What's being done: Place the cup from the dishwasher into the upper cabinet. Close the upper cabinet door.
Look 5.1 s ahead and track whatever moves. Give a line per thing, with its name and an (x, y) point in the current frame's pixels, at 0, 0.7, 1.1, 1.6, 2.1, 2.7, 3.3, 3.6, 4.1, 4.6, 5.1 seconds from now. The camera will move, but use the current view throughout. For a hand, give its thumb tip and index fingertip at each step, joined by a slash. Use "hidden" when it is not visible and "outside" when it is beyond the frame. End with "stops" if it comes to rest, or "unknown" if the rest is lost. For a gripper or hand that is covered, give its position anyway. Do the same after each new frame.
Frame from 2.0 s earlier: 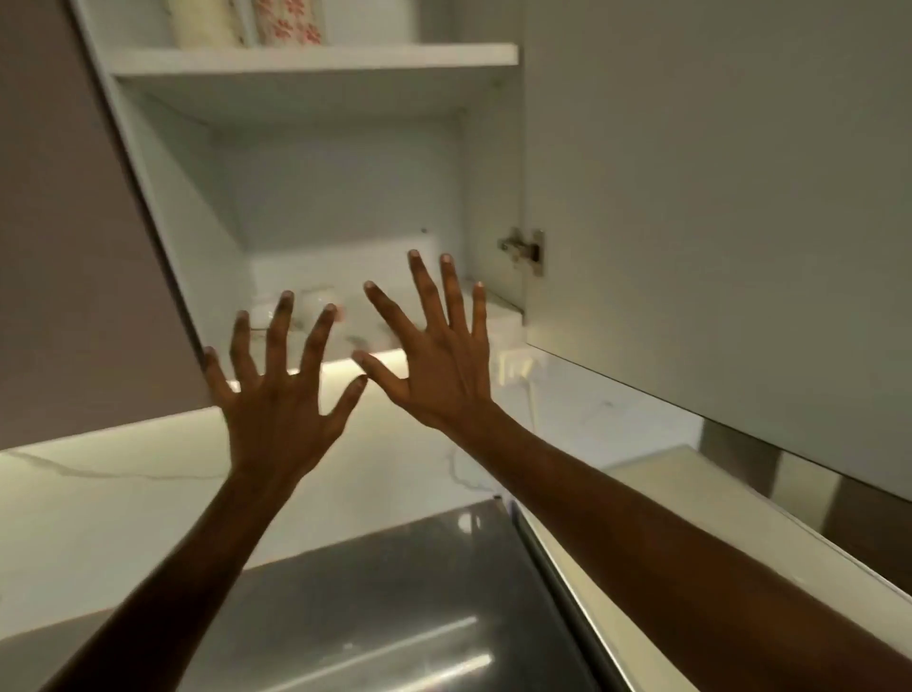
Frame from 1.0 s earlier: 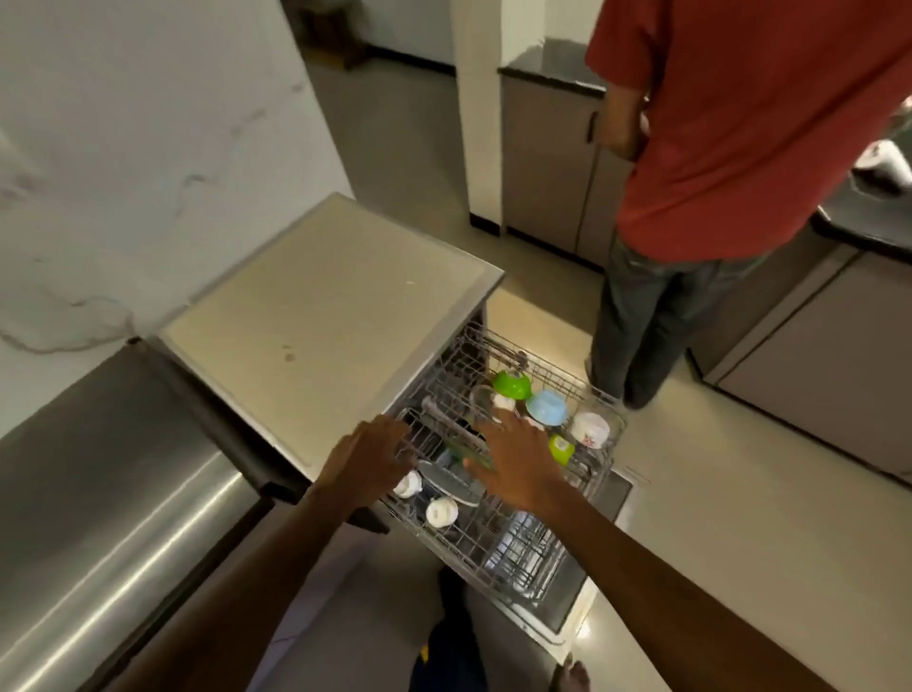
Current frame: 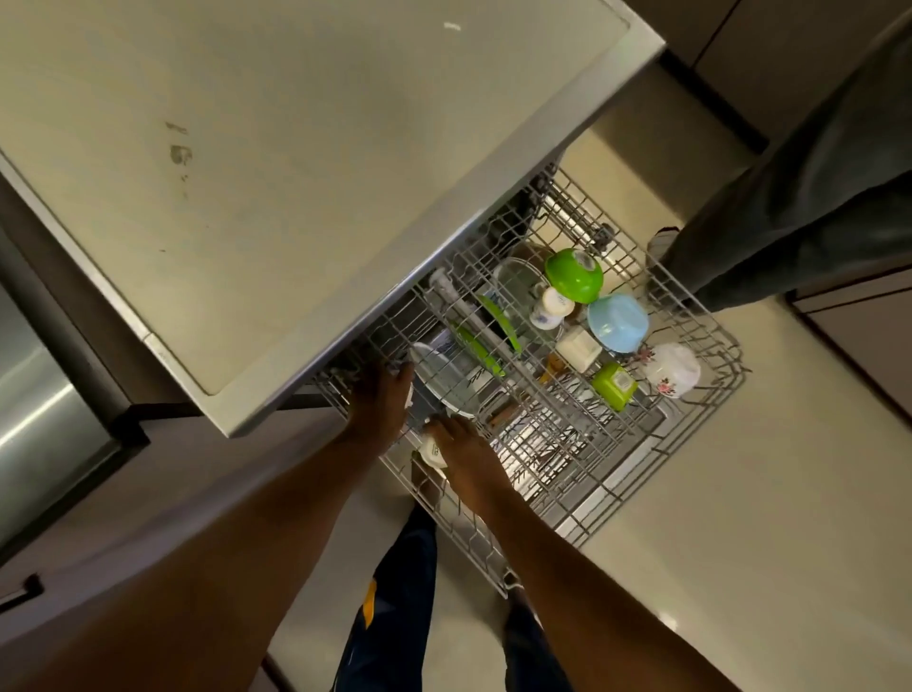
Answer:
small white teacup: (432, 452) outside hidden hidden hidden hidden hidden hidden hidden hidden hidden

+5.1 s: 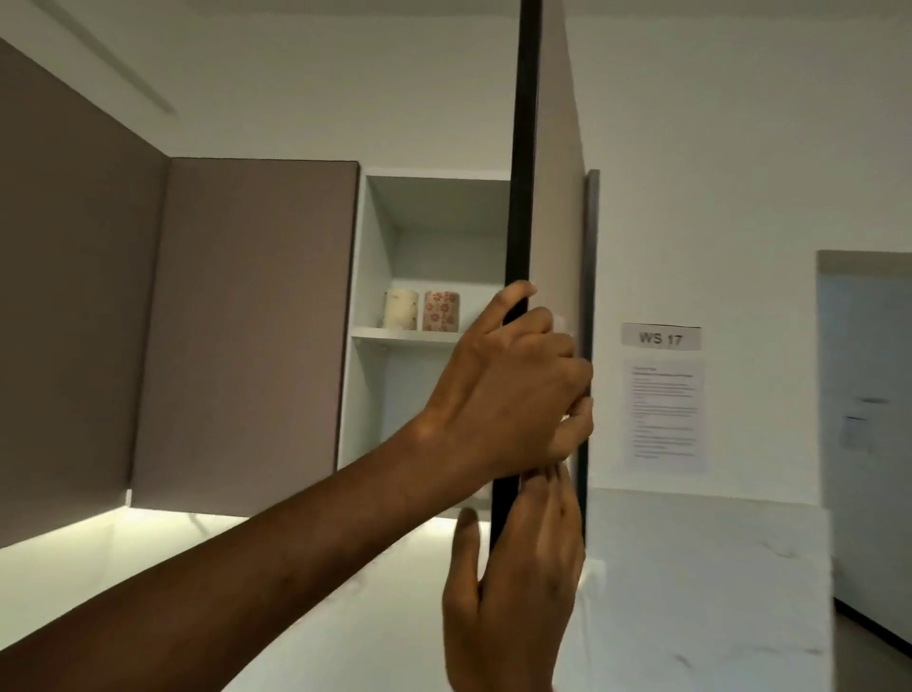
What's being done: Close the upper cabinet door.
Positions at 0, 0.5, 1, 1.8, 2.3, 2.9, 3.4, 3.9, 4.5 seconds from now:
brown cabinet door with taped drawing: (553, 271) (503, 352) (534, 354) (481, 340) stops
plain brown cabinet door: (242, 335) (242, 335) (242, 335) (242, 335) (253, 332) (183, 326) (262, 325) (407, 344) (438, 344)
left hand: (571, 403)/(542, 387) (374, 393)/(387, 347) (378, 397)/(382, 354) (164, 473)/(138, 488) (134, 483)/(160, 489) (27, 561)/(43, 551) (245, 625)/(203, 528) (509, 500)/(446, 414) (505, 491)/(481, 416)
right hand: (454, 506)/(502, 465) (302, 465)/(343, 426) (336, 452)/(358, 419) (230, 451)/(224, 408) (215, 421)/(211, 382) (138, 448)/(175, 391) (205, 395)/(256, 361) (468, 414)/(474, 417) (496, 416)/(512, 371)

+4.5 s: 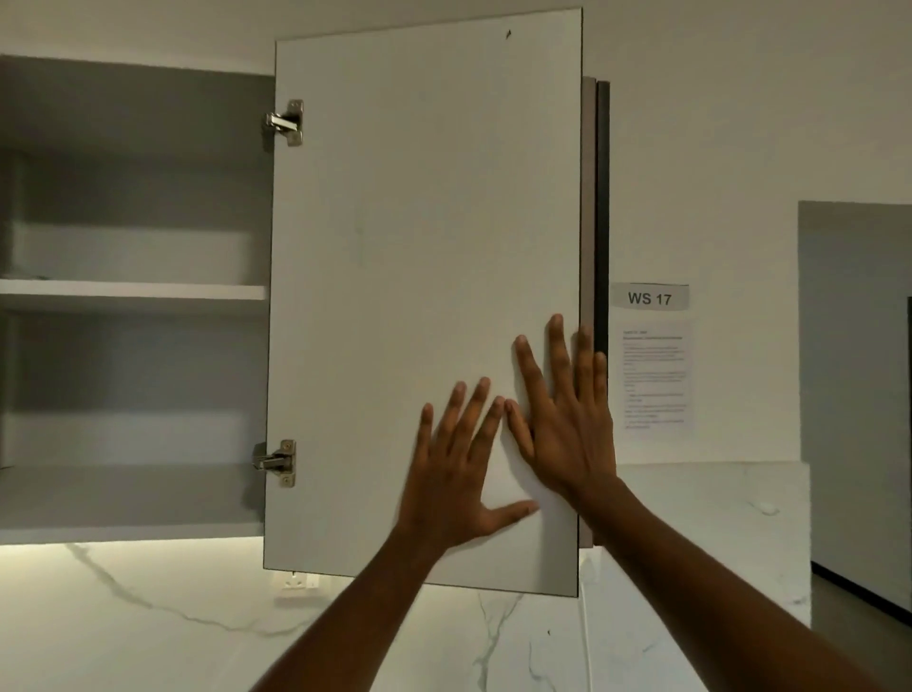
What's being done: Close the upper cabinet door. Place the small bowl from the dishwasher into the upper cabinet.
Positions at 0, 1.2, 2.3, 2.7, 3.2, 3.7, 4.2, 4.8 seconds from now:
left hand: (535, 500)/(493, 401) outside unknown
right hand: (514, 400)/(534, 339) outside unknown

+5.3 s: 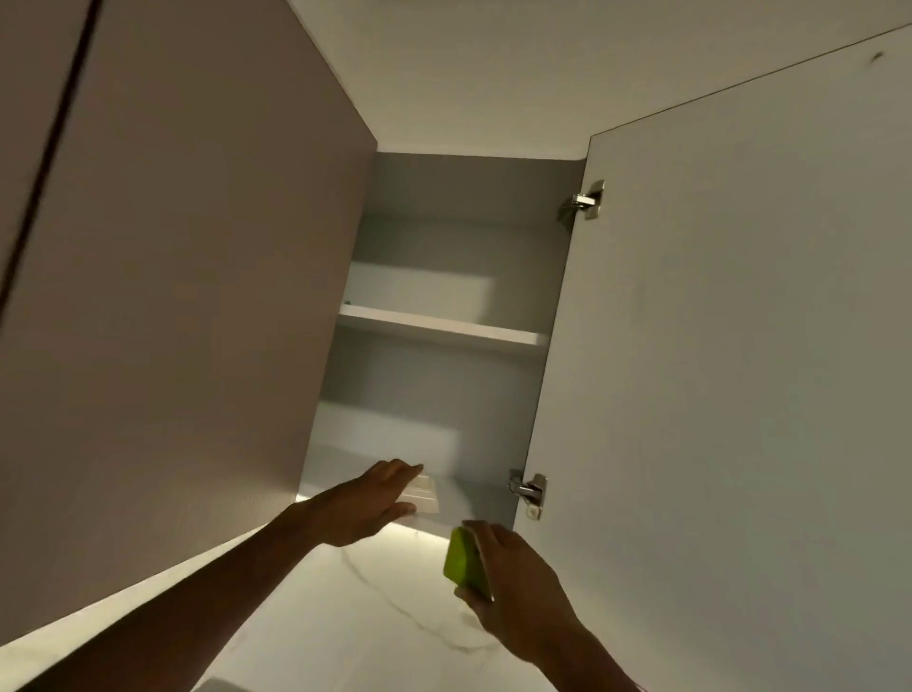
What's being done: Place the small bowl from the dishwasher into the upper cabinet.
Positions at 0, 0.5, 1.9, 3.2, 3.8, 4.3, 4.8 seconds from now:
small green square bowl: (466, 561) (458, 510) (470, 508) stops
left hand: (411, 497)/(418, 457) (414, 499)/(426, 478) outside/(608, 562) unknown
right hand: (450, 584)/(460, 519) (453, 508)/(459, 497) (696, 687)/(744, 591) unknown

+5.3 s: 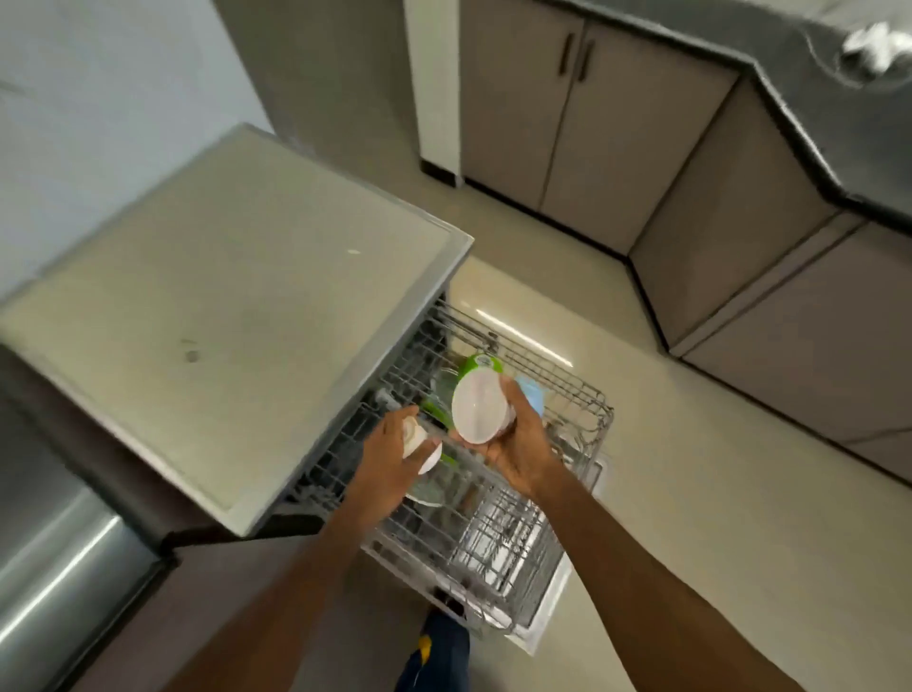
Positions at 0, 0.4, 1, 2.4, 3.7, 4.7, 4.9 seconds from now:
small white cup with dark motif: (419, 444) outside hidden hidden hidden hidden hidden
white bowl with pink flower pattern: (482, 405) outside hidden hidden hidden hidden hidden
left hand: (436, 439)/(417, 409) outside unknown
right hand: (500, 385)/(493, 383) outside/(48, 652) unknown

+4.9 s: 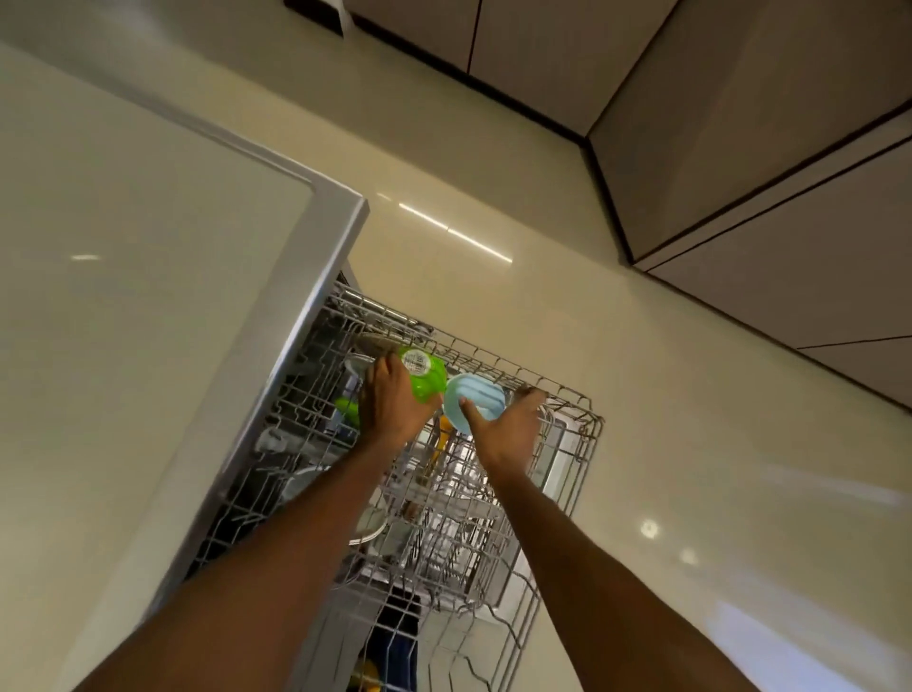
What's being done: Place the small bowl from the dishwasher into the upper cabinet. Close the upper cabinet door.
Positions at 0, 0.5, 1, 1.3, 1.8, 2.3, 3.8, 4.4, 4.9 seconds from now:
round green bowl: (419, 372) (393, 437) hidden hidden hidden hidden hidden hidden hidden
round light blue bowl: (475, 402) (475, 445) hidden hidden hidden hidden hidden hidden hidden
left hand: (442, 398)/(391, 355) (428, 462)/(358, 410) unknown
right hand: (458, 404)/(514, 400) (437, 461)/(519, 418) outside unknown

